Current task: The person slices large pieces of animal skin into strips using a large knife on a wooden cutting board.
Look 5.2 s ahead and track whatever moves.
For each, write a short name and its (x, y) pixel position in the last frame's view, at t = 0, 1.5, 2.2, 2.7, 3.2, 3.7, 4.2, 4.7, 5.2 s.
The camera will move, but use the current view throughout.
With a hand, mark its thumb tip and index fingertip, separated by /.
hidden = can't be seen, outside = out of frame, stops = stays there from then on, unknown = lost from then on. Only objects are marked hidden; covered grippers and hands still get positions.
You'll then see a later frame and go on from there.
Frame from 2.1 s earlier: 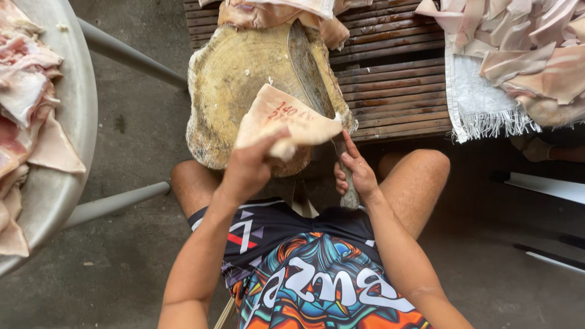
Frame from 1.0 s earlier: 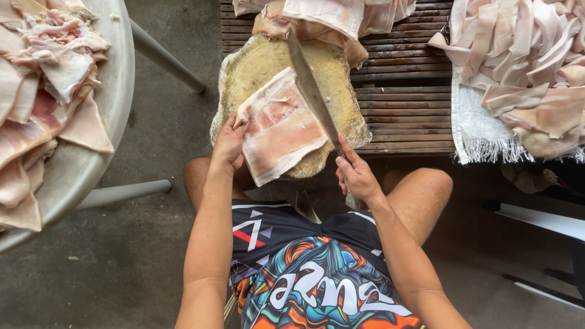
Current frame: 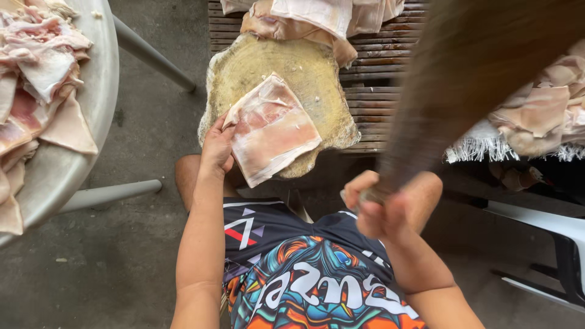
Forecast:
large machete-like knife: (448, 87) (278, 119) (281, 118) (282, 108) (287, 94) (314, 108) (304, 114) (289, 115) (292, 127)
pig skin piece with pink meaty patches: (271, 130) (264, 131) (263, 135) (281, 154) (256, 141) (268, 132) (277, 135) (269, 141) (271, 137)
left hand: (236, 121)/(236, 106) (233, 119)/(234, 107) (234, 123)/(237, 115) (265, 135)/(271, 125) (225, 127)/(225, 117) (254, 105)/(253, 100) (247, 152)/(238, 132) (245, 160)/(235, 138) (245, 159)/(235, 135)
right hand: (366, 186)/(352, 184) (301, 170)/(298, 144) (313, 184)/(309, 161) (307, 161)/(304, 149) (321, 192)/(324, 168) (335, 160)/(335, 136) (330, 176)/(331, 152) (324, 188)/(324, 158) (314, 179)/(313, 152)

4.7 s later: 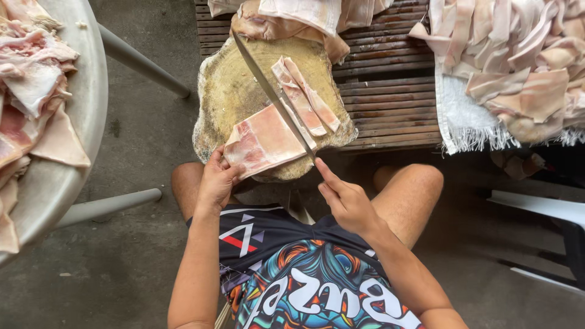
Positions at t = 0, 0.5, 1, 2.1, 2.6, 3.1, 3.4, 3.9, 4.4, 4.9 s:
large machete-like knife: (285, 114) (289, 126) (275, 109) (293, 116) (311, 107) (276, 117) (291, 95) (290, 92) (271, 110) (269, 100)
pig skin piece with pink meaty patches: (267, 141) (267, 137) (259, 132) (253, 134) (279, 133) (270, 124) (267, 125) (269, 124) (264, 116) (276, 116)
left hand: (243, 161)/(233, 138) (243, 160)/(232, 136) (226, 130)/(229, 131) (227, 130)/(227, 128) (262, 124)/(263, 122) (240, 118)/(240, 115) (240, 120)/(242, 115) (240, 123)/(242, 117) (239, 125)/(240, 118) (231, 131)/(228, 124)
right hand: (323, 186)/(321, 156) (312, 178)/(311, 151) (310, 180)/(306, 156) (322, 178)/(320, 154) (329, 161)/(330, 136) (310, 171)/(309, 145) (320, 165)/(321, 140) (330, 185)/(334, 155) (311, 178)/(305, 155) (311, 189)/(304, 171)

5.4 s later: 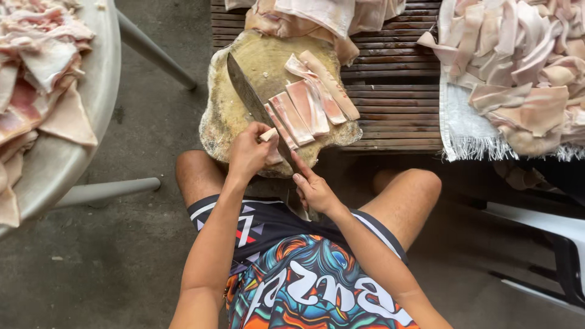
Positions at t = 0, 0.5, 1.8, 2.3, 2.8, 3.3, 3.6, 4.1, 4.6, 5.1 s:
large machete-like knife: (265, 123) (353, 107) (347, 135) (351, 114) (430, 94) (482, 86) (483, 73) (377, 92) (385, 99) (355, 117)
pig skin piece with pink meaty patches: (300, 114) (320, 104) (304, 126) (312, 107) (389, 66) (514, 28) hidden hidden hidden hidden
pale square pig skin with red stamp: (315, 12) (315, 12) (315, 12) (315, 12) (315, 12) (315, 12) (315, 12) (314, 43) (335, 23) (305, 121)
left hand: (271, 134)/(268, 132) (300, 150)/(308, 123) (296, 136)/(305, 126) (305, 122)/(305, 105) (396, 74)/(392, 75) (473, 40)/(466, 49) (409, 45)/(409, 40) (292, 35)/(279, 5) (308, 32)/(321, 33) (279, 163)/(289, 152)
right hand: (295, 179)/(293, 155) (355, 177)/(365, 146) (349, 185)/(356, 156) (360, 180)/(363, 153) (412, 154)/(427, 133) (455, 123)/(473, 116) (445, 121)/(470, 109) (366, 148)/(383, 127) (370, 161)/(387, 136) (352, 174)/(365, 145)

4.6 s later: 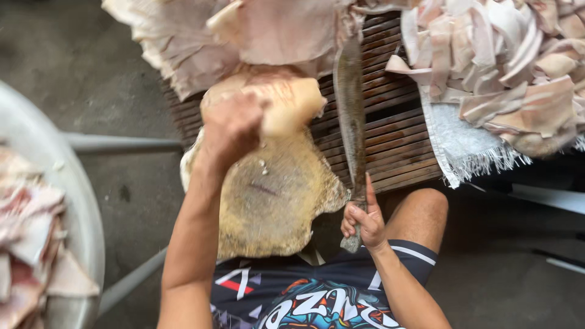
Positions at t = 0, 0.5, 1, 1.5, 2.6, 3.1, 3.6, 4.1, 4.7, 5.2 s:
large machete-like knife: (354, 137) (328, 162) (327, 169) (323, 167) (268, 183) (281, 181) (268, 188) (283, 186) (279, 183) (258, 198)
pale square pig skin with red stamp: (270, 105) (274, 198) (272, 199) (253, 200) (254, 189) (246, 191) (260, 185) (256, 182) (243, 190) (247, 212)
left hand: (247, 116)/(260, 113) (265, 236)/(270, 225) (282, 224)/(296, 207) (232, 212)/(245, 206) (216, 203)/(211, 192) (217, 203)/(211, 192) (222, 193)/(220, 182) (215, 192)/(212, 183) (217, 175)/(222, 172) (243, 226)/(240, 216)
right hand: (354, 210)/(366, 175) (341, 221)/(347, 186) (340, 224)/(341, 191) (341, 222)/(338, 194) (327, 267)/(325, 245) (320, 234)/(314, 207) (305, 240)/(298, 218) (318, 270)/(318, 274) (316, 228)/(310, 201) (310, 258)/(302, 238)

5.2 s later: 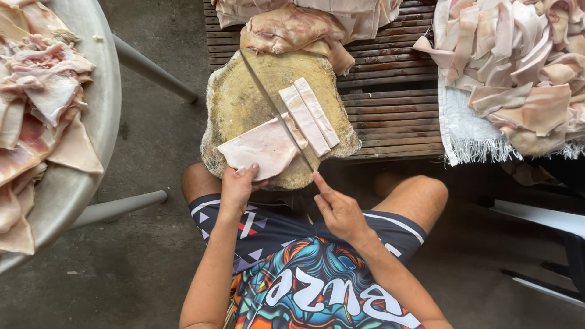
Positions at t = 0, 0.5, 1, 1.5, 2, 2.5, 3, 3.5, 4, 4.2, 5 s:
large machete-like knife: (285, 126) (304, 105) (307, 125) (284, 137) (284, 131) (295, 120) (291, 112) (274, 136) (268, 142) (268, 139) (265, 160)
pale square pig skin with red stamp: (265, 148) (266, 144) (266, 149) (270, 139) (268, 135) (267, 143) (268, 139) (268, 133) (281, 126) (277, 124) (297, 122)
left hand: (256, 164)/(253, 157) (250, 171)/(247, 162) (256, 163)/(254, 152) (246, 151)/(248, 150) (248, 152)/(250, 151) (254, 152)/(255, 153) (252, 153)/(255, 154) (254, 155)/(257, 155) (254, 156)/(258, 159) (263, 157)/(261, 158) (229, 166)/(231, 161)
right hand: (317, 199)/(316, 174) (338, 220)/(350, 201) (330, 175)/(333, 146) (311, 197)/(308, 170) (311, 196)/(307, 172) (323, 192)/(323, 165) (328, 209)/(333, 181) (307, 199)/(304, 174) (305, 200)/(297, 178) (307, 200)/(303, 176) (312, 214)/(305, 190)

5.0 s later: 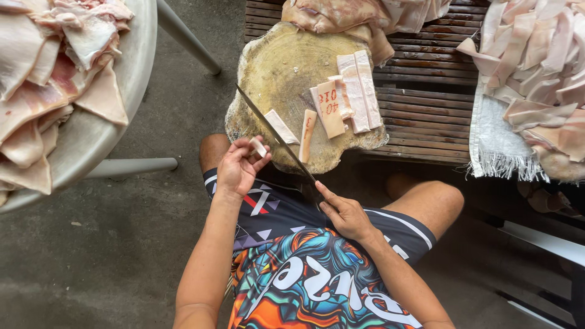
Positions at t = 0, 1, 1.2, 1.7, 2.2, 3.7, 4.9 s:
large machete-like knife: (283, 146) (411, 110) (417, 113) (403, 103) (402, 106) (422, 112) (410, 103)
pale square pig skin with red stamp: (322, 111) (338, 102) (347, 96) (333, 96) (317, 93) outside hidden
folded pinkish-tan pig skin: (331, 15) (331, 15) (331, 15) (331, 15) (331, 15) (350, 27) (337, 7)
left hand: (246, 146)/(249, 141) (322, 100)/(281, 91) (385, 108)/(340, 69) (337, 112)/(315, 70) (307, 107)/(304, 89) (363, 13)/(348, 14) outside
right hand: (323, 207)/(320, 182) (391, 174)/(412, 152) (396, 173)/(416, 152) (388, 170)/(404, 146) (391, 171)/(406, 145) (409, 169)/(424, 147) (402, 160)/(415, 137)

